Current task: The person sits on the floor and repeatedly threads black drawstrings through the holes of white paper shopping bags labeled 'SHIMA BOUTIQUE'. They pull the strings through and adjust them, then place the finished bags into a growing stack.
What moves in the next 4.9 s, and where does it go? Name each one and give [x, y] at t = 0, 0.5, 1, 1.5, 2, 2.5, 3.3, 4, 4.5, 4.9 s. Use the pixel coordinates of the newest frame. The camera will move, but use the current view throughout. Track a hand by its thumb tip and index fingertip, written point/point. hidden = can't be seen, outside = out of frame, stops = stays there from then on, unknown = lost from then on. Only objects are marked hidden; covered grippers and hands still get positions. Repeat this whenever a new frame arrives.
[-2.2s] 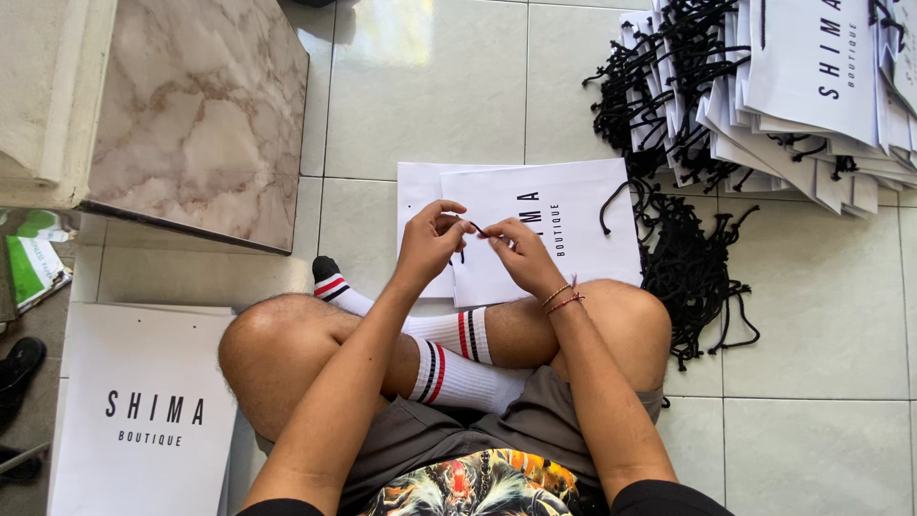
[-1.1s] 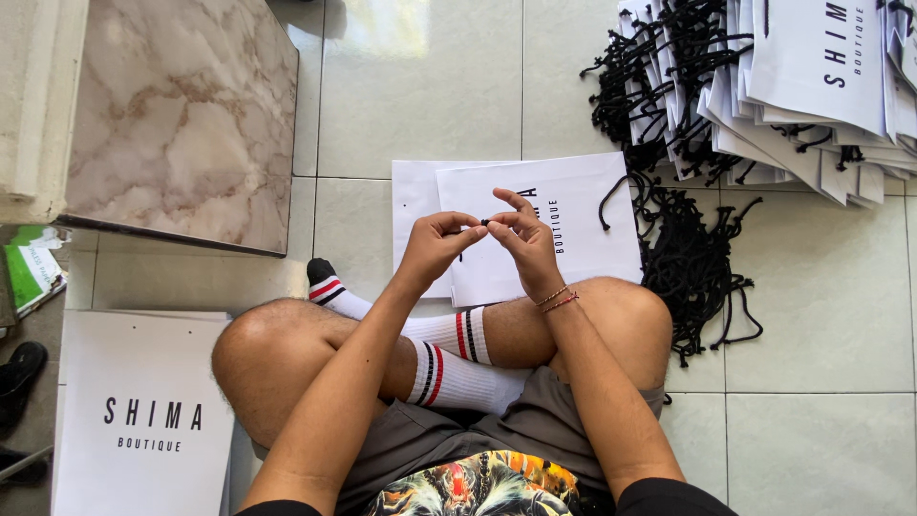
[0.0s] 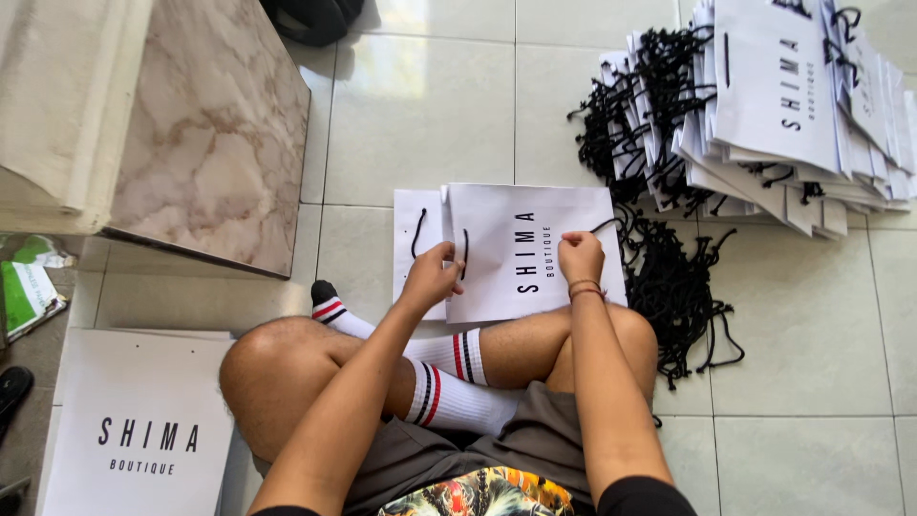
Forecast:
white SHIMA BOUTIQUE paper bag: [533, 251] [485, 231] [511, 255] [517, 257] [517, 257] [515, 256] [537, 250] [533, 249] [536, 243] [519, 245]
black drawstring: [464, 251] [368, 171] [390, 217] stops
black drawstring: [605, 224] [676, 242] [549, 271] [535, 275] [542, 279] [537, 277] [541, 275] [527, 266] [460, 226] [473, 261]
left hand: [461, 265]/[462, 260] [380, 197]/[397, 227] [421, 266]/[420, 252] [474, 262]/[471, 255] [461, 269]/[449, 246] [442, 263]/[429, 238] [467, 261]/[467, 242] [453, 252]/[453, 255] [425, 213]/[440, 214] [461, 255]/[470, 255]
right hand: [565, 242]/[564, 235] [667, 235]/[681, 231] [483, 248]/[478, 242] [468, 262]/[471, 258] [464, 268]/[464, 263] [469, 261]/[467, 267] [475, 242]/[477, 245] [465, 262]/[459, 248] [475, 251]/[471, 231] [471, 256]/[472, 237]

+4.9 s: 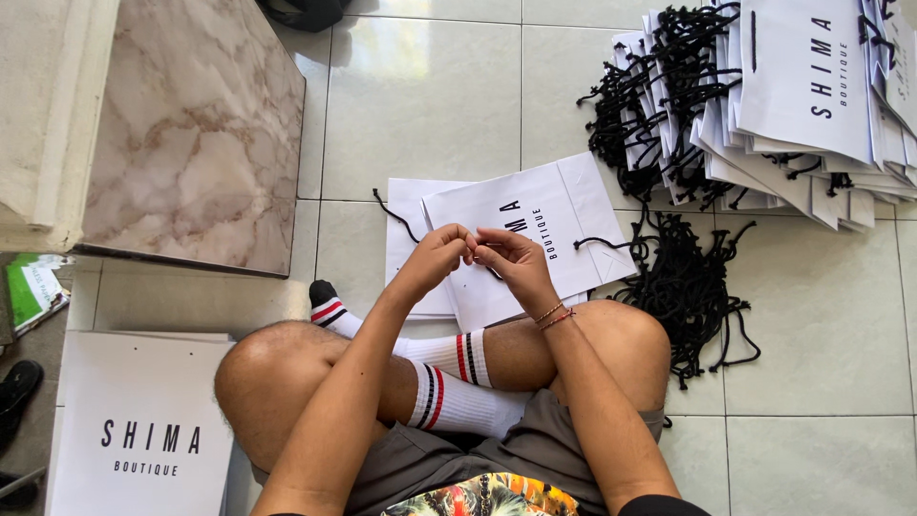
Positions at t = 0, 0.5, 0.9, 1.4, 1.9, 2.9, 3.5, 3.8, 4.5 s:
black drawstring: [480, 258] [482, 242] [479, 256] [483, 239] [480, 238] [488, 256] [465, 238] [550, 222] [476, 238]
left hand: [468, 250]/[477, 249] [485, 248]/[483, 248] [469, 249]/[474, 253] [479, 246]/[485, 241] [485, 249]/[482, 244] [479, 250]/[481, 247] [474, 241]/[473, 231] [443, 253]/[426, 233] [484, 258]/[481, 246]
right hand: [478, 250]/[478, 230] [482, 254]/[477, 234] [479, 256]/[482, 262] [473, 255]/[479, 233] [480, 256]/[478, 235] [489, 241]/[488, 239] [462, 252]/[465, 251] [673, 219]/[675, 209] [485, 257]/[483, 249]

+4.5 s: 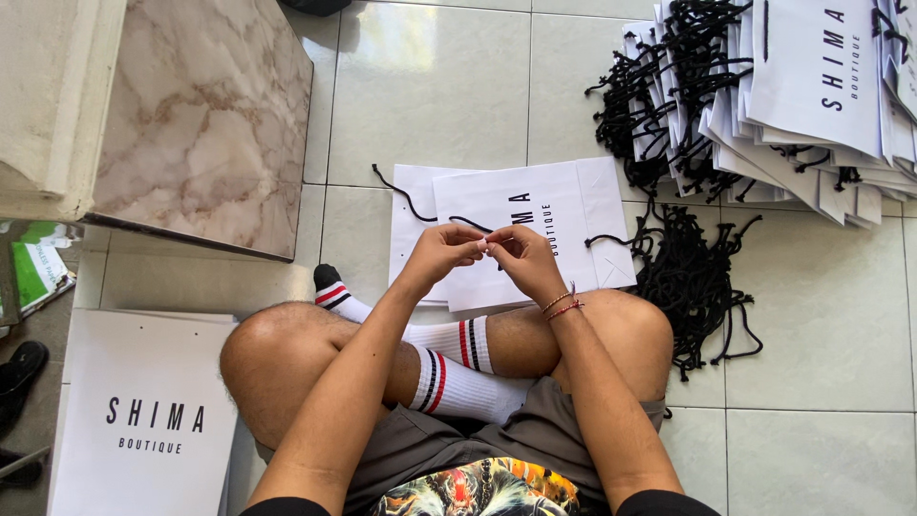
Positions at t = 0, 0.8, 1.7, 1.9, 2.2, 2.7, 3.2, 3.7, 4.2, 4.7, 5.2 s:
black drawstring: [480, 226] [481, 232] [485, 232] [486, 230] [486, 230] [487, 230] [467, 238] [471, 246] [475, 247] [485, 241] [481, 240]
left hand: [487, 246]/[485, 235] [472, 255]/[462, 239] [463, 257]/[460, 257] [465, 264]/[465, 254] [466, 260]/[468, 263] [470, 267]/[461, 254] [458, 225]/[467, 234] [465, 246]/[464, 234] [480, 253]/[477, 257] [479, 252]/[483, 246] [481, 249]/[481, 241]
right hand: [488, 246]/[487, 238] [482, 257]/[478, 250] [463, 271]/[465, 269] [476, 265]/[468, 262] [477, 267]/[467, 262] [480, 264]/[470, 259] [467, 270]/[468, 229] [490, 253]/[480, 245] [480, 255]/[484, 255] [494, 238]/[489, 235] [491, 237]/[485, 239]

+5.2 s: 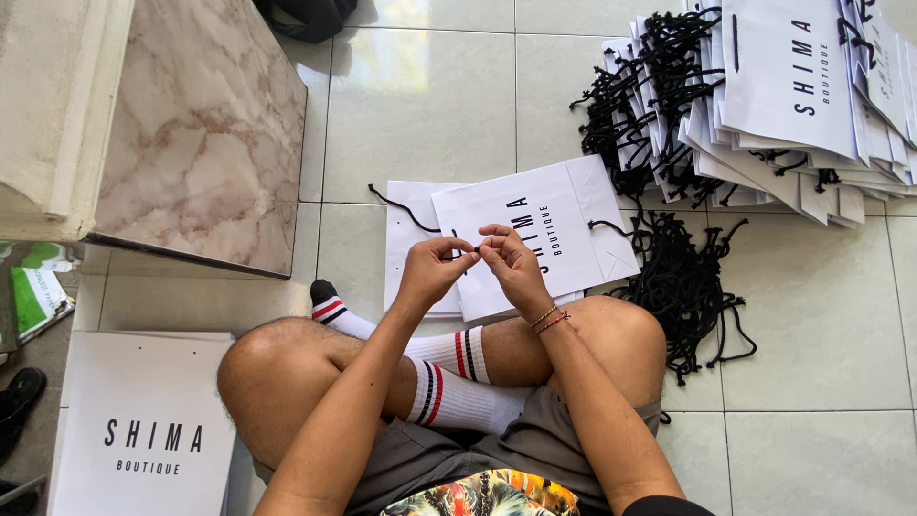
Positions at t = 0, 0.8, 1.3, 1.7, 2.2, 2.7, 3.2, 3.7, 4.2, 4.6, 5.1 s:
white SHIMA BOUTIQUE paper bag: [536, 236] [537, 237] [519, 241] [526, 227] [510, 221] [527, 201] [815, 35] stops
white SHIMA BOUTIQUE paper bag: [408, 226] [408, 226] [408, 226] [408, 226] [408, 226] [408, 226] [490, 248] [487, 247] [532, 255] stops
black drawstring: [404, 208] [404, 208] [404, 208] [404, 208] [414, 206] [389, 187] hidden hidden hidden hidden hidden
black drawstring: [473, 249] [460, 265] [451, 291] [449, 250] [446, 236] [430, 215] [758, 29] stops
black drawstring: hidden hidden hidden hidden hidden hidden hidden hidden [594, 231] [562, 252] [557, 253]
left hand: [472, 258]/[472, 250] [439, 260]/[425, 241] [432, 237]/[428, 246] [467, 256]/[464, 268] [439, 247]/[438, 242] [373, 210]/[384, 211] [431, 239]/[403, 228] [420, 270]/[390, 251] [448, 280]/[441, 267] [486, 251]/[483, 256] [474, 258]/[468, 253]
right hand: [482, 246]/[476, 249] [478, 278]/[467, 254] [481, 285]/[460, 275] [471, 275]/[471, 274] [468, 299]/[462, 321] [524, 290]/[568, 255] [663, 168]/[653, 171] [596, 229]/[592, 225] [525, 225]/[521, 221] [474, 263]/[475, 255] [475, 268]/[472, 255]

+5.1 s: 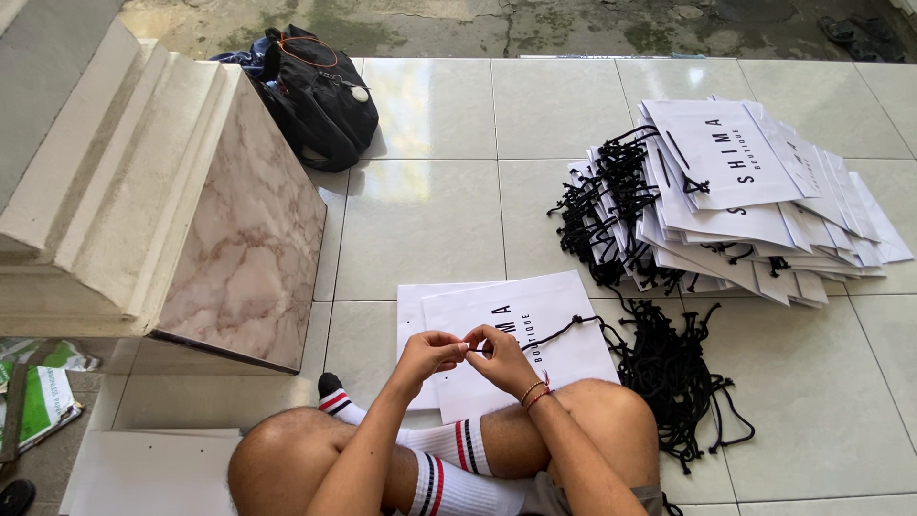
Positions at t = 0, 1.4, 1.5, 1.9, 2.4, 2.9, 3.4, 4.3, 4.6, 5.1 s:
white SHIMA BOUTIQUE paper bag: [519, 344] [525, 336] [525, 334] [521, 332] [528, 327] [523, 329] stops
black drawstring: [542, 340] [535, 340] [535, 339] [526, 337] [470, 350] [471, 354] [479, 354] [478, 354] [476, 352] [473, 343]
left hand: [467, 348]/[461, 343] [466, 343]/[464, 329] [466, 332]/[462, 329] [457, 335]/[457, 329] [422, 296]/[424, 288] [459, 337]/[456, 322] [470, 339]/[467, 343] [474, 334]/[473, 332] [473, 327]/[474, 321] [457, 353]/[433, 319]
right hand: [467, 356]/[464, 344] [468, 326]/[469, 329] [461, 330]/[463, 331] [464, 339]/[456, 330] [459, 339]/[460, 320] [482, 334]/[470, 328] [473, 342]/[473, 338] [479, 324]/[477, 325] [476, 326]/[473, 318] [491, 350]/[491, 352]

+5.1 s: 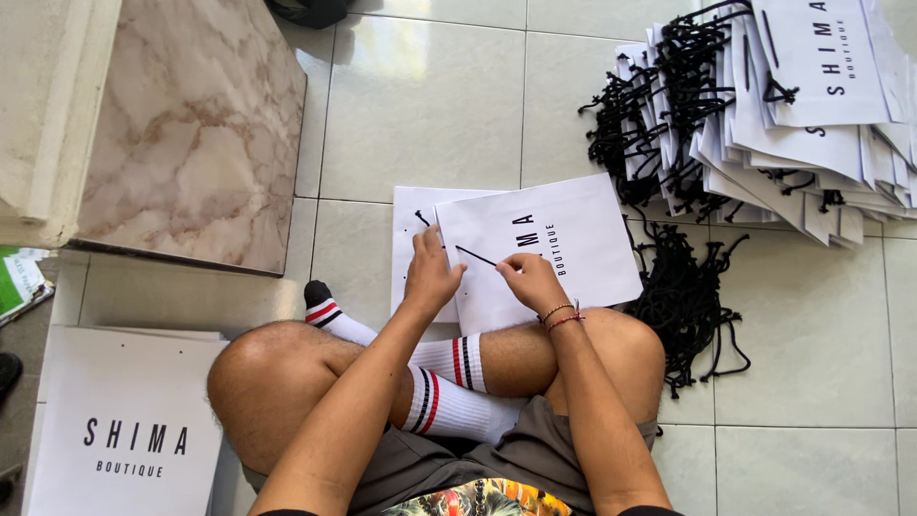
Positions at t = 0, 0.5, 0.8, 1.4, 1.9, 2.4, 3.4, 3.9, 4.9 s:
black drawstring: [479, 257] [501, 203] [483, 243] [480, 239] [488, 240] [488, 240] [503, 233] [493, 233] [478, 255]
left hand: [460, 267]/[435, 228] [446, 251]/[436, 238] [479, 233]/[486, 247] [476, 258]/[465, 237] [456, 274]/[452, 269] [467, 269]/[461, 265] [465, 277]/[461, 272] [471, 263]/[469, 258] [485, 265]/[479, 265]
right hand: [498, 266]/[497, 268] [547, 231]/[546, 220] [484, 261]/[484, 253] [479, 263]/[480, 255] [475, 272]/[474, 273] [474, 275]/[475, 274] [488, 273]/[481, 267] [482, 277]/[473, 256] [482, 272]/[478, 254]

